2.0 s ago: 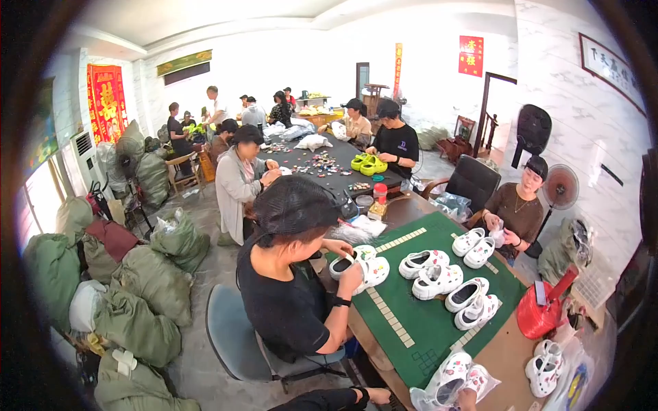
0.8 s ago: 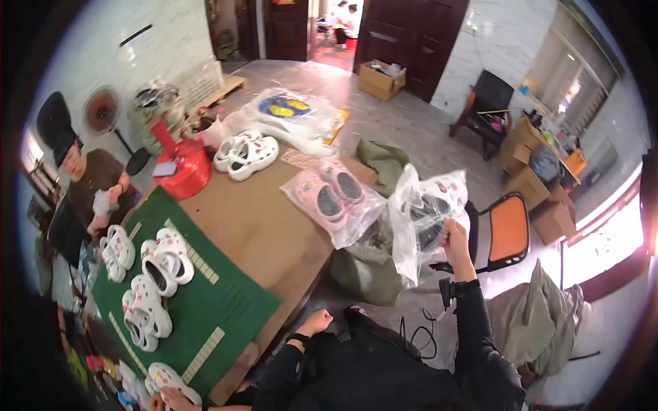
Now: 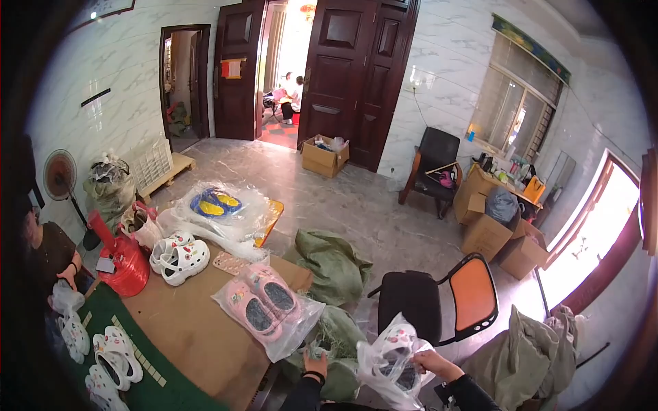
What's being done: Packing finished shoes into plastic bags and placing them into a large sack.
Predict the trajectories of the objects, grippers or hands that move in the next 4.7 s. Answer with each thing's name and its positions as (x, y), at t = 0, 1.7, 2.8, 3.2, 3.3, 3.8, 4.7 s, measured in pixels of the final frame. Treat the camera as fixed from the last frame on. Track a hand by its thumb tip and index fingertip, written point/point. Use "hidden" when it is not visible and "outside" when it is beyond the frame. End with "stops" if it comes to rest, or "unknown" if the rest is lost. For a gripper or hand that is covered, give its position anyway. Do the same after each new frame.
bagged pair of white clogs: (395, 362) (329, 356) stops
pair of white clogs with charms: (116, 357) (116, 357) (116, 357) (116, 357) (116, 357) (117, 360) (132, 364)
green woven sack: (331, 351) (332, 368) (326, 351) (327, 355) (328, 353) (328, 361) (330, 364)
left hand: (323, 364)/(320, 358) (339, 399)/(336, 401) (329, 392)/(327, 394) (269, 377)/(269, 370) (226, 369)/(222, 361) (129, 373)/(121, 373) (136, 366)/(129, 364)
right hand: (410, 357)/(416, 363) (329, 341)/(334, 341) (343, 388)/(345, 381) (352, 376)/(359, 368) (356, 373)/(360, 367) (349, 377)/(357, 368) (352, 383)/(359, 380)

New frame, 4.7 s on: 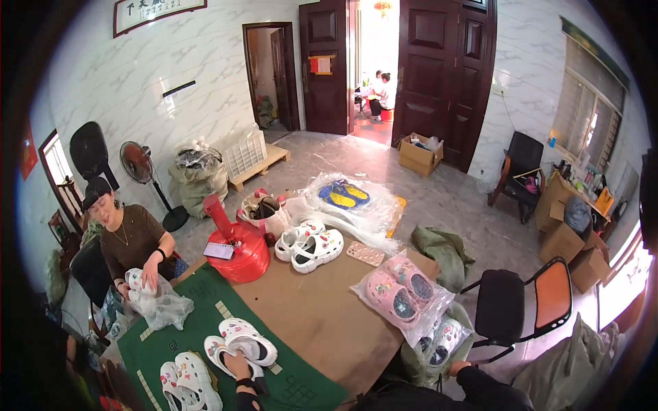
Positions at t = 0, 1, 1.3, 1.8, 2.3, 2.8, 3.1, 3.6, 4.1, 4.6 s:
pair of white clogs with charms: (241, 349) (311, 352) (318, 355) (313, 358) (307, 359) (312, 359) (315, 358) (323, 372) stops
clear plastic bag: hidden hidden hidden hidden (311, 354) (321, 368) (295, 326) (282, 368) (288, 389) (299, 400)
green woven sack: (434, 351) (456, 324) (456, 324) (456, 324) (456, 324) (456, 324) (456, 324) hidden hidden hidden
left hand: (239, 351)/(230, 348) (313, 368)/(301, 365) (324, 380)/(317, 378) (322, 381)/(319, 383) (342, 381)/(336, 374) (344, 382)/(342, 376) (329, 372)/(314, 367) (299, 384)/(277, 382) outside outside
right hand: (448, 370)/(453, 368) (392, 357)/(390, 359) (325, 360)/(318, 356) (315, 368)/(314, 366) (325, 369)/(323, 363) (320, 372)/(314, 366) (315, 316)/(315, 316) (306, 368)/(307, 362) (307, 369)/(301, 366) (304, 352)/(291, 355)

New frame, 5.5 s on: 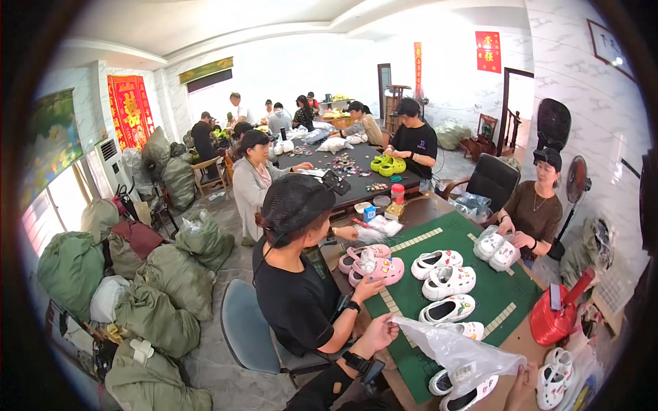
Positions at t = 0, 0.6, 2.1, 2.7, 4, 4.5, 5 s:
pair of white clogs with charms: (465, 386) (465, 386) (465, 386) (465, 386) (462, 387) (492, 398) outside
clear plastic bag: (460, 351) (479, 334) (458, 368) (470, 377) (476, 329) (485, 332) (505, 361)
left hand: (390, 313)/(395, 319) (423, 315)/(422, 293) (456, 380)/(451, 375) (457, 344)/(456, 348) (439, 331)/(441, 328) (460, 335)/(462, 332) (477, 372)/(482, 369)
right hand: (523, 367)/(528, 364) (524, 368)/(528, 367) (510, 374)/(512, 368) (503, 388)/(504, 383) (455, 376)/(469, 375) (486, 406)/(492, 402) outside

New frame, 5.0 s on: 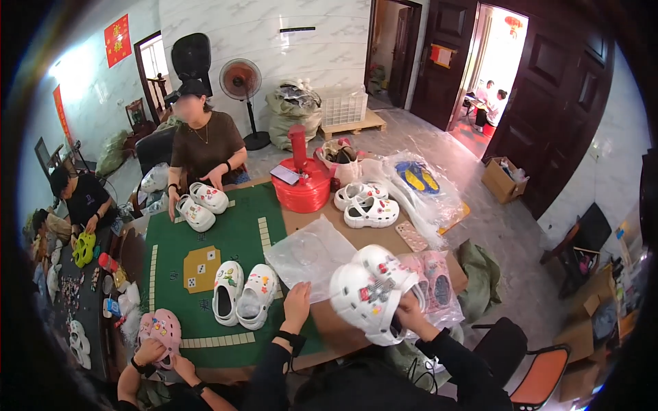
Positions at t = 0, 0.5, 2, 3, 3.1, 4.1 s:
pair of white clogs with charms: (375, 293) (345, 324) (346, 314) (347, 319) (347, 319) (335, 318)
clear plastic bag: (311, 259) (315, 264) (302, 262) (319, 268) (320, 268) (315, 273)
left hand: (308, 291)/(307, 284) (314, 300)/(310, 286) (305, 302)/(299, 295) (313, 312)/(309, 314) (313, 314)/(310, 315) (305, 331)/(299, 327)
right hand: (392, 307)/(387, 298) (365, 328)/(355, 324) (359, 315)/(356, 306) (350, 326)/(347, 313) (350, 326)/(347, 313) (369, 303)/(368, 293)

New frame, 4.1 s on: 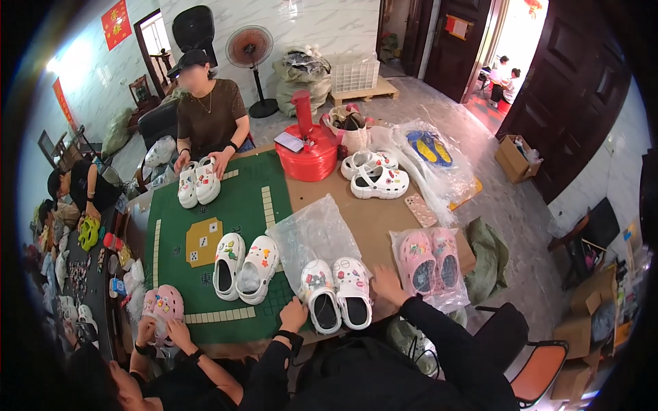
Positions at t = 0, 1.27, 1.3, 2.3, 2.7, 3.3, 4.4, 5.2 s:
pair of white clogs with charms: (336, 294) (333, 309) (335, 309) (336, 306) (334, 307) stops
clear plastic bag: (317, 247) (322, 262) (323, 262) (330, 267) (325, 265) (322, 263) stops
left hand: (304, 307)/(299, 303) (302, 320)/(298, 320) (302, 321)/(299, 321) (305, 327)/(302, 328) (303, 318)/(300, 318) (305, 317)/(302, 319) (304, 330)/(299, 324) (309, 325)/(310, 322)
right hand: (371, 281)/(371, 270) (370, 300)/(368, 297) (370, 300)/(368, 297) (373, 313)/(371, 309) (359, 305)/(362, 300) (347, 302)/(350, 298) (370, 312)/(372, 305) (363, 310)/(362, 303)

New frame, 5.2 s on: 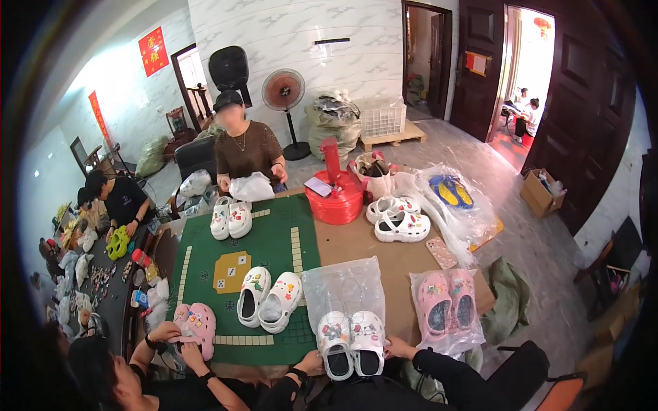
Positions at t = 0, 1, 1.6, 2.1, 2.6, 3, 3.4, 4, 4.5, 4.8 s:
pair of white clogs with charms: (351, 344) (360, 310) (359, 311) (346, 304) (348, 301) (350, 313) (355, 327) (378, 348) (431, 374) (459, 389)
clear plastic bag: (344, 298) (349, 299) (354, 318) (349, 317) (349, 314) (349, 323) (353, 331) (375, 356) (429, 377) (460, 388)
left hand: (326, 357)/(328, 355) (324, 325)/(330, 333) (320, 326)/(328, 332) (314, 327)/(318, 334) (307, 320)/(316, 326) (309, 324)/(316, 330) (315, 330)/(318, 332) (333, 350)/(335, 346) (386, 371)/(382, 373) (415, 387)/(412, 387)
right hand: (382, 347)/(382, 340) (397, 301)/(398, 306) (394, 288)/(394, 297) (387, 280)/(389, 289) (395, 288)/(396, 293) (393, 310)/(395, 310) (391, 338)/(389, 335) (421, 357)/(417, 355) (476, 374)/(474, 377) (503, 382)/(499, 387)

